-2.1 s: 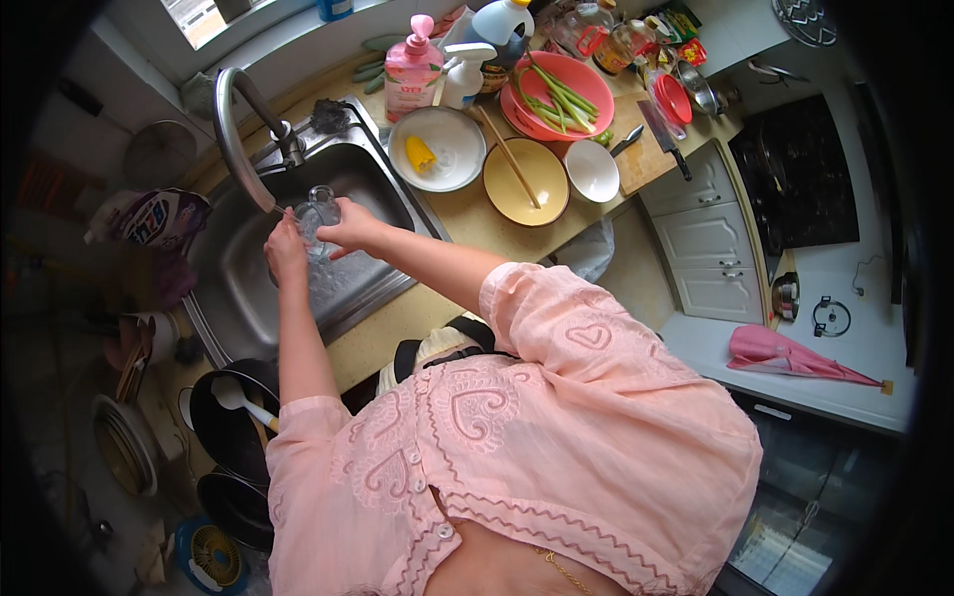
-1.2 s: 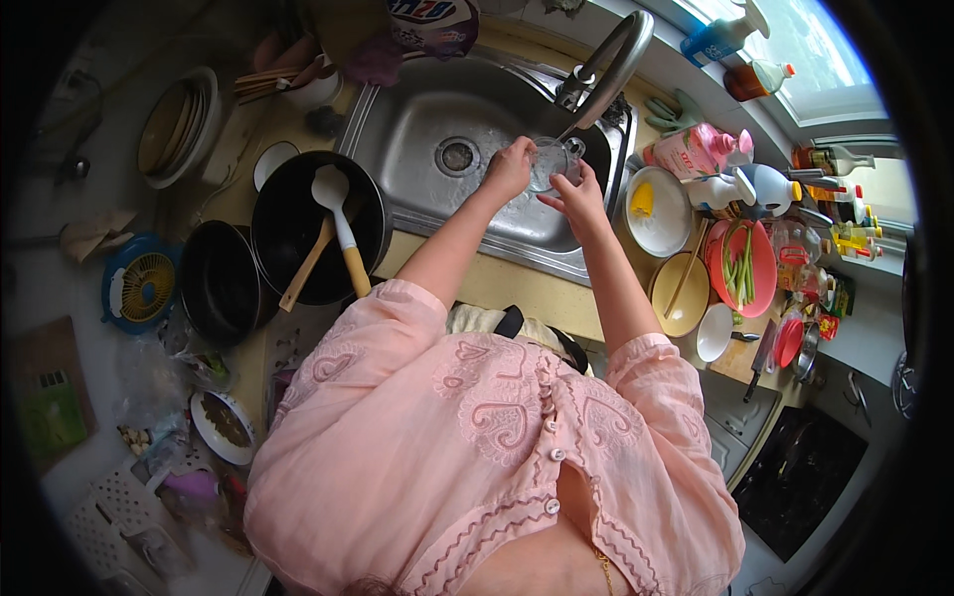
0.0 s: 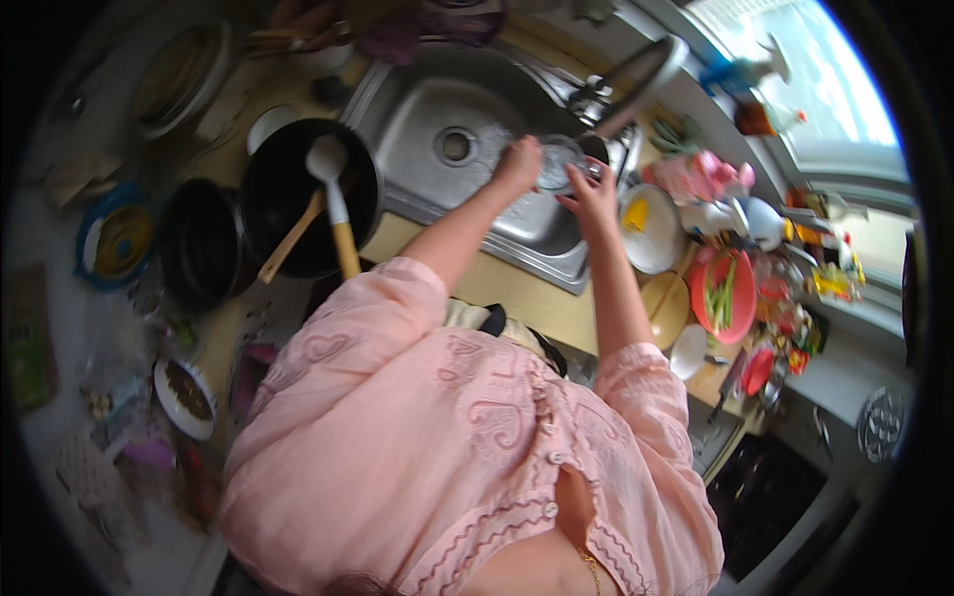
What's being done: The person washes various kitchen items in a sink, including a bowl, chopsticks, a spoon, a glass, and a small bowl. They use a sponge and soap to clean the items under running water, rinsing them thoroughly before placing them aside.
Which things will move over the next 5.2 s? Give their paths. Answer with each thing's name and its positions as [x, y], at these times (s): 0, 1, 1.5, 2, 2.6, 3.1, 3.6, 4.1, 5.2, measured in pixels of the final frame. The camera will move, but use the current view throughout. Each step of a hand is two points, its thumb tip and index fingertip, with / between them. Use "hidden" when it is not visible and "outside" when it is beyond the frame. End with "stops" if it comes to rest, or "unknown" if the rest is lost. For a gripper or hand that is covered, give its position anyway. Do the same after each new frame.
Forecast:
clear glass mug: [559, 164] [544, 162] [547, 162] [541, 161] [541, 162] [532, 169] [533, 165] [524, 173] [534, 168]
left hand: [540, 152]/[538, 151] [531, 162]/[528, 154] [532, 156]/[525, 151] [505, 136]/[543, 148] [513, 135]/[539, 148] [508, 147]/[531, 162] [504, 144]/[525, 158] [501, 148]/[523, 162] [522, 145]/[552, 165]
right hand: [570, 168]/[586, 161] [550, 172]/[572, 164] [551, 173]/[574, 169] [564, 168]/[548, 171] [516, 168]/[509, 160] [512, 194]/[507, 184] [519, 196]/[512, 185] [530, 209]/[523, 193] [556, 181]/[550, 166]

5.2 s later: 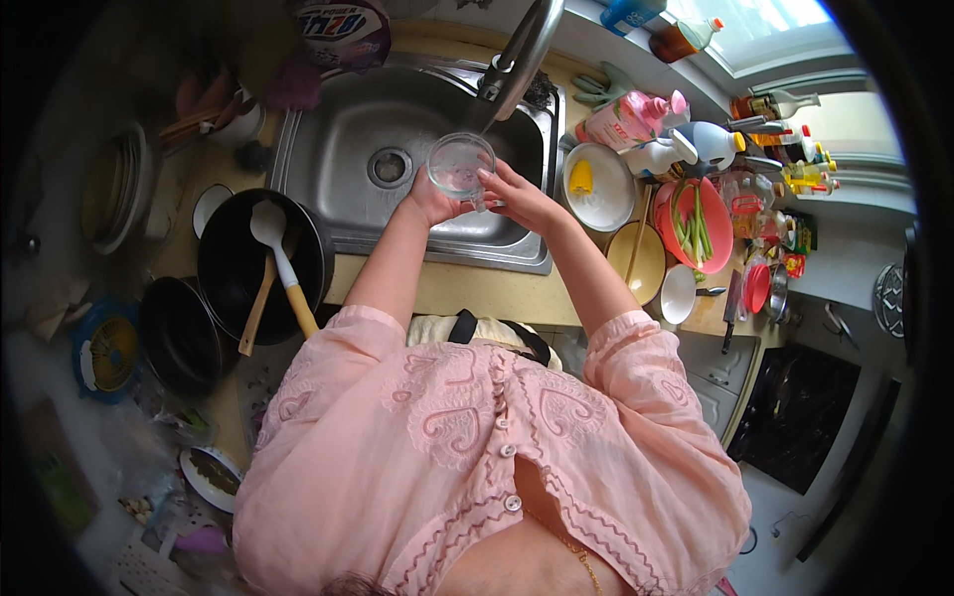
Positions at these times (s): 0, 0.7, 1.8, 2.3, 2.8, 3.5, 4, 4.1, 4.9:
clear glass mug: [461, 167] [469, 165] [479, 172] [472, 160] [474, 159] [462, 173] [452, 170] stops
left hand: [443, 148]/[478, 157] [463, 163]/[454, 145] [466, 169]/[459, 161] [444, 149]/[474, 154] [441, 149]/[470, 154] [438, 156]/[465, 163] [426, 150]/[447, 157] [427, 147]/[447, 155] [426, 151]/[441, 163]
right hand: [482, 173]/[476, 159] [471, 176]/[494, 155] [486, 181]/[504, 162] [488, 165]/[480, 177] [434, 171]/[448, 173] [439, 171]/[447, 172] [440, 177]/[441, 183] [448, 197]/[452, 189] [461, 213]/[449, 191]

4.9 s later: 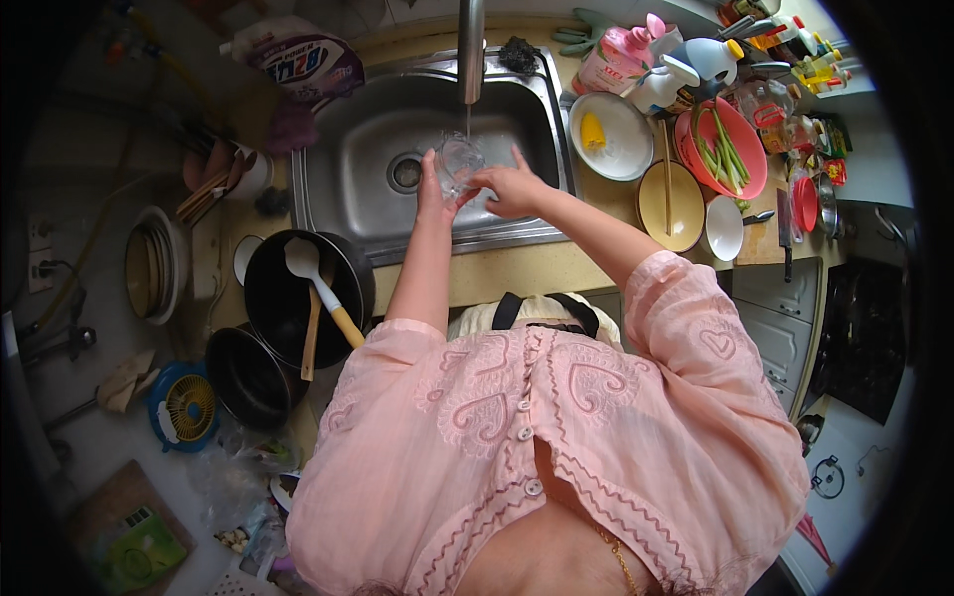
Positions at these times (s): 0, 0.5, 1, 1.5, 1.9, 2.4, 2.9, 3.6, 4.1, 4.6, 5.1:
clear glass mug: [459, 165] [467, 169] [471, 161] [471, 172] [469, 168] [464, 161] [470, 157] [487, 157] [480, 155] [480, 158] [483, 149]
left hand: [430, 150]/[450, 157] [439, 155]/[461, 160] [437, 150]/[462, 155] [438, 156]/[463, 161] [439, 153]/[459, 158] [431, 148]/[452, 150] [446, 141]/[485, 148] [469, 160]/[463, 147] [468, 151]/[467, 159] [468, 156]/[461, 133] [466, 159]/[465, 151]
right hand: [482, 200]/[465, 181] [483, 205]/[468, 192] [442, 189]/[456, 182] [462, 207]/[470, 199] [479, 211]/[467, 186] [445, 171]/[446, 175] [483, 155]/[483, 148] [493, 161]/[510, 134] [479, 161]/[509, 128] [488, 167]/[498, 139] [477, 170]/[502, 149]

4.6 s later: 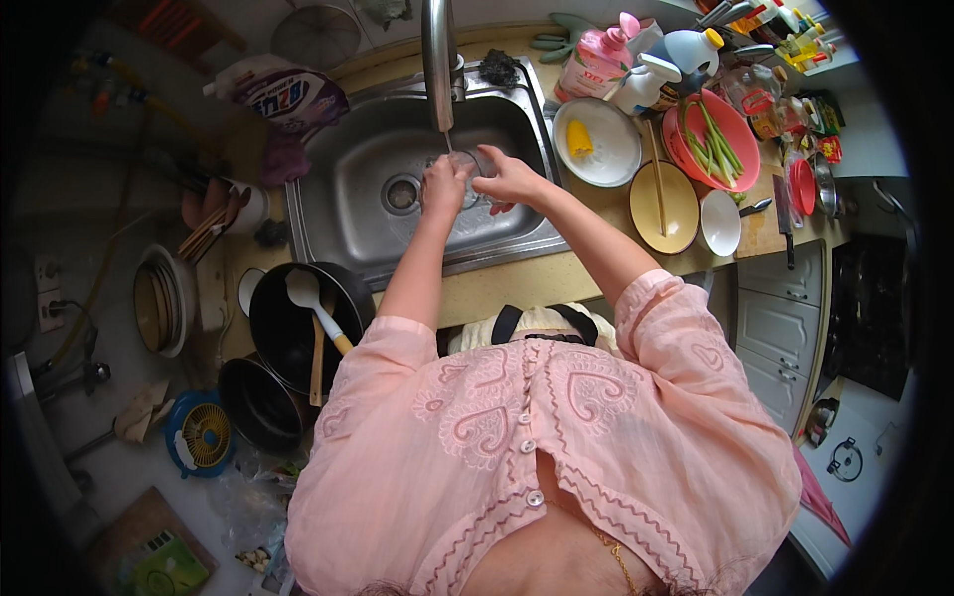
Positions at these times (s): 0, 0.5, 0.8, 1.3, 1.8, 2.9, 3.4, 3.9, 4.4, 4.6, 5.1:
clear glass mug: [468, 176] [470, 167] [474, 158] [476, 158] [474, 158] [470, 165] [469, 176] [455, 160] [450, 165] [443, 168] [427, 161]
left hand: [457, 174]/[448, 152] [455, 178]/[454, 169] [464, 172]/[469, 170] [460, 164]/[465, 162] [460, 166]/[462, 162] [466, 167]/[451, 167] [454, 164]/[446, 151] [453, 168]/[421, 158] [462, 182]/[460, 170] [447, 167]/[452, 158] [415, 167]/[427, 161]
right hand: [475, 186]/[484, 155] [464, 190]/[489, 165] [476, 170]/[496, 157] [475, 167]/[496, 153] [474, 169]/[498, 150] [475, 182]/[490, 149] [465, 180]/[489, 152] [468, 161]/[480, 147] [454, 158]/[479, 150] [430, 169]/[438, 138] [431, 139]/[428, 129]

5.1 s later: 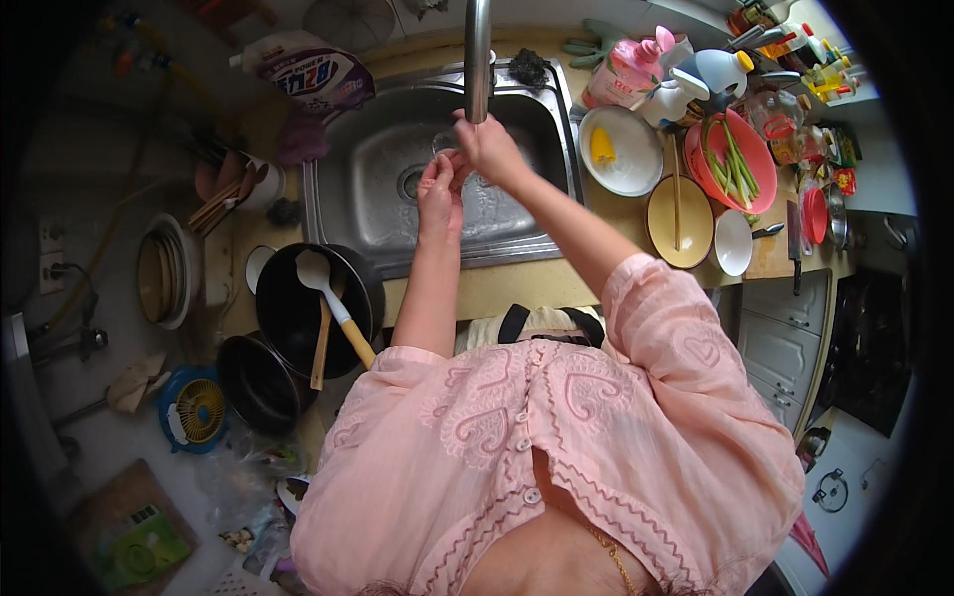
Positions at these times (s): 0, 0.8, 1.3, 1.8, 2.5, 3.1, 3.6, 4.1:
clear glass mug: [453, 152] [482, 142] [486, 150] [491, 153] [485, 160] [499, 165] [480, 154] [469, 157]
left hand: [441, 156]/[452, 152] [481, 146]/[489, 146] [498, 194]/[498, 157] [508, 184]/[504, 177] [436, 156]/[474, 147] [469, 150]/[495, 140] [447, 139]/[470, 137] [437, 148]/[463, 141]
right hand: [460, 130]/[457, 120] [479, 119]/[497, 103] [498, 151]/[498, 122] [504, 153]/[505, 127] [505, 140]/[505, 155] [496, 164]/[485, 156] [528, 165]/[491, 169] [512, 188]/[489, 174]

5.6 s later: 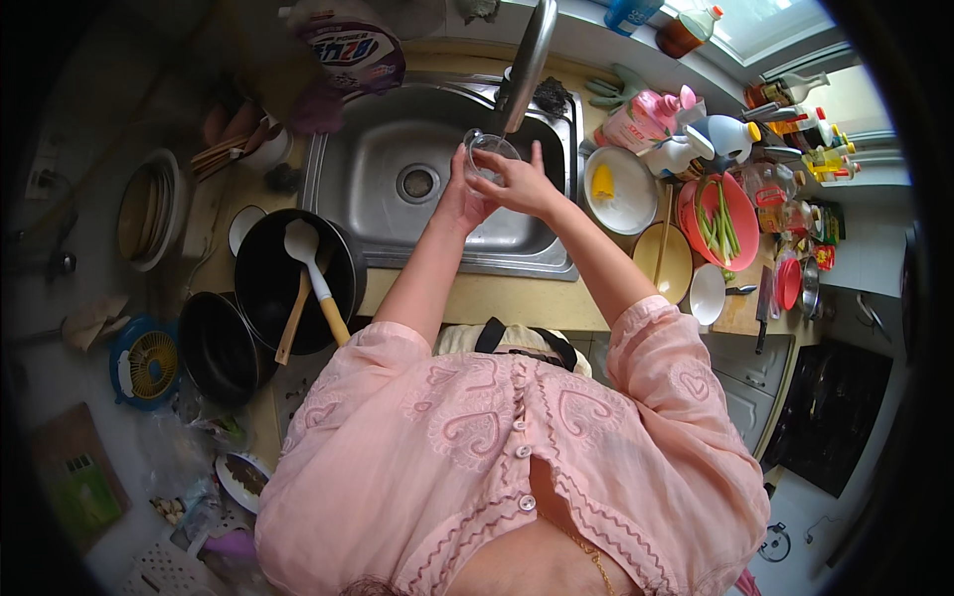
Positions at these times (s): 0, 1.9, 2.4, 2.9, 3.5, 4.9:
clear glass mug: [489, 164] [462, 218] [396, 379] [319, 509] [278, 503] hidden
left hand: [458, 146]/[492, 156] [474, 243]/[441, 209] [360, 403]/[383, 375] [330, 519]/[323, 513] [283, 504]/[283, 500] [229, 237]/[225, 235]
right hand: [471, 184]/[477, 155] [530, 230]/[530, 221] [398, 359]/[396, 357] [306, 505]/[313, 497] [321, 473]/[326, 469] [413, 255]/[411, 259]

